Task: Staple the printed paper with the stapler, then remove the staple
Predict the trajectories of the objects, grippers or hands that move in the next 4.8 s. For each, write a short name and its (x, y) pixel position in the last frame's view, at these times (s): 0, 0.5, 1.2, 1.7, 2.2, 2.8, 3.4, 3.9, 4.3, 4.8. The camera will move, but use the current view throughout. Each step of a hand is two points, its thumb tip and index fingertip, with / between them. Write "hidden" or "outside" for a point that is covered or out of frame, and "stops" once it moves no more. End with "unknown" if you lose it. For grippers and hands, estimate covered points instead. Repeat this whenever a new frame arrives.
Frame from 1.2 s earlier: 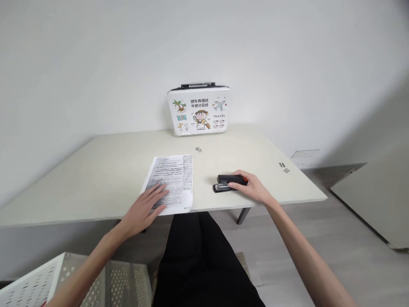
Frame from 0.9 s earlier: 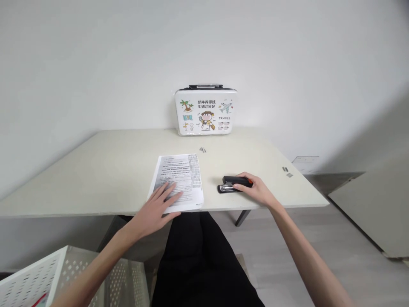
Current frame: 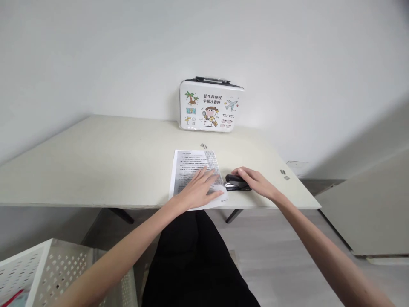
black stapler with orange button: (237, 182) (235, 183) (234, 186) (235, 186) (242, 182) (232, 182) (252, 182) (267, 187) (268, 182) (252, 175)
printed paper: (197, 177) (197, 177) (198, 178) (198, 177) (197, 177) (194, 178) (197, 178) (220, 190) (250, 163) (256, 165)
left hand: (223, 193)/(221, 176) (230, 193)/(225, 170) (230, 193)/(227, 172) (230, 193)/(226, 174) (228, 193)/(224, 172) (225, 192)/(220, 172) (207, 184)/(207, 167) (204, 204)/(209, 181) (241, 179)/(242, 162) (209, 180)/(207, 164)
right hand: (239, 170)/(233, 176) (220, 164)/(218, 167) (218, 169)/(215, 171) (218, 171)/(214, 172) (218, 172)/(213, 165) (227, 167)/(221, 170) (254, 185)/(255, 181) (271, 191)/(270, 186) (272, 186)/(272, 182) (255, 179)/(256, 175)

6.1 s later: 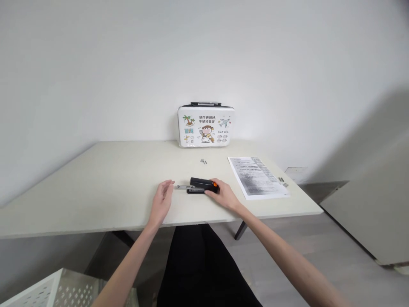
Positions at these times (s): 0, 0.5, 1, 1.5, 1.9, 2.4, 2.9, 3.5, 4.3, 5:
black stapler with orange button: (202, 186) (206, 188) (219, 184) (224, 181) (208, 175) (184, 164) (184, 160) stops
small strip of staples: hidden hidden (195, 189) hidden hidden hidden (183, 194) (220, 185) (273, 172) (273, 172)
left hand: (172, 185)/(172, 182) (180, 180)/(188, 175) (193, 180)/(198, 176) (203, 186)/(206, 180) (187, 184)/(188, 179) (178, 186)/(179, 183) (179, 183)/(184, 177) (207, 178)/(210, 179) (183, 185)/(182, 188) (182, 188)/(182, 192)
right hand: (207, 190)/(207, 184) (224, 190)/(211, 188) (236, 188)/(223, 186) (237, 187)/(231, 180) (212, 179)/(215, 174) (188, 166)/(190, 162) (188, 183)/(187, 174) (251, 177)/(250, 171) (257, 178)/(255, 170) (215, 194)/(213, 195)

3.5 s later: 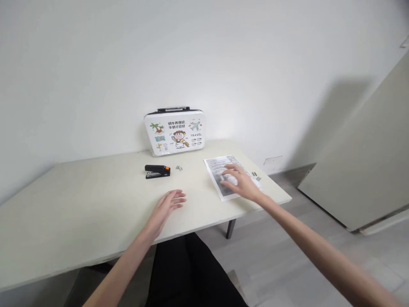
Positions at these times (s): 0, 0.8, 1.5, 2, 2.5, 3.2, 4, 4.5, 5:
printed paper: (230, 176) (230, 176) (230, 176) (230, 176) (230, 176) (230, 180) (160, 229) (144, 228) (147, 224)
small strip of staples: (198, 194) (247, 172) stops
left hand: (177, 192)/(181, 192) (152, 204)/(154, 207) (150, 208)/(153, 211) (149, 209)/(153, 212) (149, 210)/(153, 212) (148, 213)/(153, 215) (151, 214)/(152, 209) (142, 219)/(143, 204) (135, 213)/(132, 201)
right hand: (222, 182)/(222, 176) (231, 181)/(228, 173) (188, 208)/(186, 208) (190, 207)/(187, 207) (195, 206)/(192, 204) (233, 191)/(232, 184) (141, 250)/(157, 230) (152, 237)/(148, 228) (209, 197)/(207, 199)

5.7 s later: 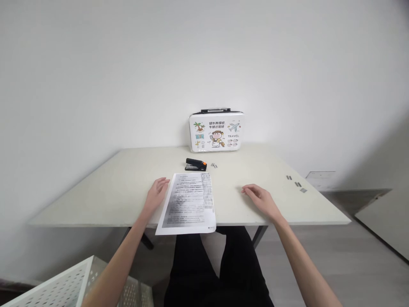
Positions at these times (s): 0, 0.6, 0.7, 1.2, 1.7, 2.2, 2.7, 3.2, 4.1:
black stapler with orange button: (196, 165) (196, 165) (196, 165) (196, 165) (196, 165) (196, 163) (209, 161) (240, 193) (239, 194)
left hand: (167, 184)/(166, 180) (168, 184)/(167, 181) (168, 184)/(168, 181) (168, 184)/(168, 182) (177, 173)/(177, 171) (197, 162)/(192, 161) (208, 161)/(206, 157) (237, 192)/(234, 188) (230, 197)/(226, 196)
right hand: (246, 189)/(244, 191) (247, 189)/(244, 191) (247, 189)/(244, 191) (247, 189)/(243, 190) (246, 188)/(242, 190) (246, 187)/(242, 189) (246, 186)/(242, 189) (254, 180)/(246, 185) (253, 181)/(246, 184)

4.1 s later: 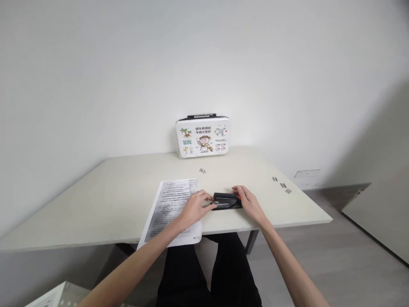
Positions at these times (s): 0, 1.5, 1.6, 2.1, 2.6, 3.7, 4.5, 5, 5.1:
small strip of staples: (201, 170) hidden hidden (189, 177) (197, 194) hidden hidden hidden hidden
right hand: (238, 187)/(232, 190) (237, 186)/(231, 192) (236, 186)/(231, 192) (236, 188)/(232, 193) (237, 188)/(232, 193) (237, 189)/(232, 194) (238, 189)/(231, 196) (227, 206)/(227, 202) (226, 209)/(226, 203)

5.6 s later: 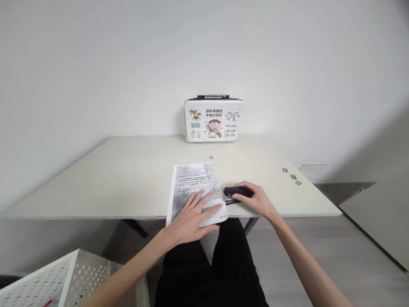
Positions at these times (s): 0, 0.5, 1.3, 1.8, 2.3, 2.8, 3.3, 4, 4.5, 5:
black stapler with orange button: (237, 194) (234, 195) (233, 197) (233, 199) (239, 195) (230, 196) (254, 194) (277, 201) (260, 191) (209, 184)
printed paper: (195, 194) (197, 194) (198, 193) (198, 194) (197, 193) (194, 195) (191, 194) (254, 174) (261, 171) (261, 171)
left hand: (217, 231)/(222, 206) (228, 208)/(226, 185) (231, 208)/(228, 185) (231, 208)/(227, 185) (231, 209)/(225, 182) (225, 209)/(221, 184) (186, 202)/(188, 185) (251, 188)/(247, 174) (227, 174)/(228, 167) (188, 179)/(192, 177)
right hand: (233, 195)/(234, 190) (230, 171)/(225, 180) (217, 180)/(214, 185) (218, 183)/(213, 182) (217, 186)/(212, 177) (223, 181)/(218, 182) (256, 198)/(258, 190) (282, 207)/(284, 198) (264, 196)/(264, 188) (211, 187)/(212, 179)

